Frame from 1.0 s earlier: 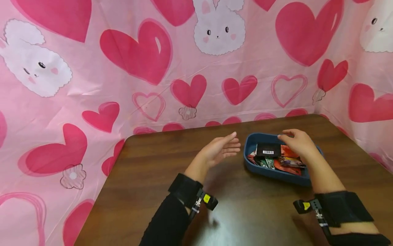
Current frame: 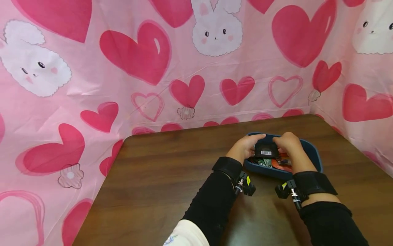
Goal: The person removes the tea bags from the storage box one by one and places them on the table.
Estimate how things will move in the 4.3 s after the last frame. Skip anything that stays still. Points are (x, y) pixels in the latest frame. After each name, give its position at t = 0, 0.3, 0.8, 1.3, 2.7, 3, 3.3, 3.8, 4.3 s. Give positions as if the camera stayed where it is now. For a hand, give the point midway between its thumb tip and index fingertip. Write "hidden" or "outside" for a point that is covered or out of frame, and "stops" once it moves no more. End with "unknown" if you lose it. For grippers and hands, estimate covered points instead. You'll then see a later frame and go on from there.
black tea bag with barcode: (266, 150) (266, 149) (264, 143) (234, 179) (229, 207) stops
left hand: (260, 139) (261, 139) (254, 141) (218, 181) (237, 152) (253, 136) (259, 139) (259, 139) (254, 146)
right hand: (277, 142) (275, 144) (274, 139) (245, 178) (259, 144) (271, 134) (275, 140) (275, 142) (268, 145)

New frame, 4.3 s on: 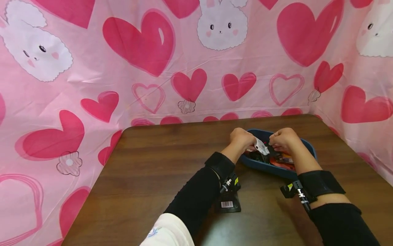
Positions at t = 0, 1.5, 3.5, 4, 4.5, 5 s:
white and black floral tea bag: (263, 148) (230, 202) (236, 208) (236, 208) (236, 208) hidden
orange and black tea bag: (286, 147) (286, 147) (278, 149) (259, 148) (232, 192) (232, 203)
left hand: (254, 142) (213, 208) (270, 147) (247, 151) (219, 194) (218, 206)
right hand: (267, 142) (237, 195) (285, 147) (267, 147) (242, 190) (240, 202)

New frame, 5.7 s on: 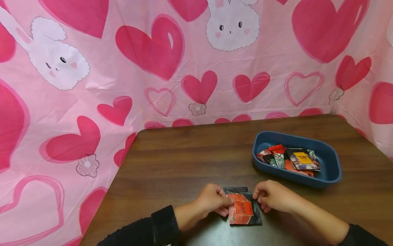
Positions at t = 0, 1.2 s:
orange and black tea bag: (244, 209) (250, 216)
left hand: (229, 204) (286, 150)
right hand: (257, 202) (308, 154)

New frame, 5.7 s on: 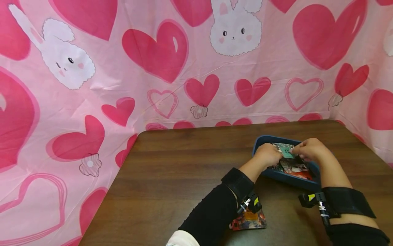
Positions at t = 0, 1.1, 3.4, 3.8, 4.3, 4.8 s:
floral tea bag with teal label: (287, 154) (243, 201) (252, 210) (252, 210) (252, 210) hidden
floral tea bag with beige label: (296, 167) (296, 167) (285, 162) (276, 158) (250, 191) (247, 204)
left hand: (279, 160) (233, 205) (271, 154) (260, 154) (234, 185) (230, 200)
right hand: (292, 154) (250, 203) (288, 154) (281, 149) (254, 183) (248, 196)

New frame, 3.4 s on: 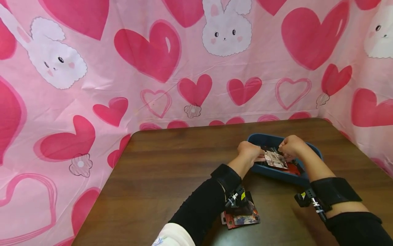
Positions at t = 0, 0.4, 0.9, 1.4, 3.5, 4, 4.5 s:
floral tea bag with beige label: (274, 158) (265, 154) (241, 186) (238, 199) (240, 204) stops
dark tea bag with pale yellow label: hidden hidden (280, 154) (280, 154) (279, 151) (258, 150) (240, 191)
left hand: (262, 151) (251, 151) (227, 182) (222, 197) (264, 148) (240, 148) (224, 191)
right hand: (278, 151) (271, 146) (246, 179) (240, 192) (286, 150) (267, 146) (248, 188)

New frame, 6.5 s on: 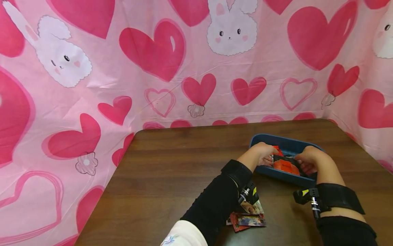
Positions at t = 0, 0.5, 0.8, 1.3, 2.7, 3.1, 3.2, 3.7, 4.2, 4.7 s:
orange and black tea bag: (287, 166) (287, 161) (279, 156) (247, 186) (245, 205) (245, 205) (245, 205) (245, 205) (245, 205) hidden
floral tea bag with teal label: hidden hidden hidden (278, 163) (278, 163) (278, 163) (281, 163) (282, 157) (260, 168) (244, 200)
left hand: (276, 154) (274, 150) (263, 148) (233, 179) (259, 152) (270, 148) (273, 150) (269, 147) (242, 163) (223, 192)

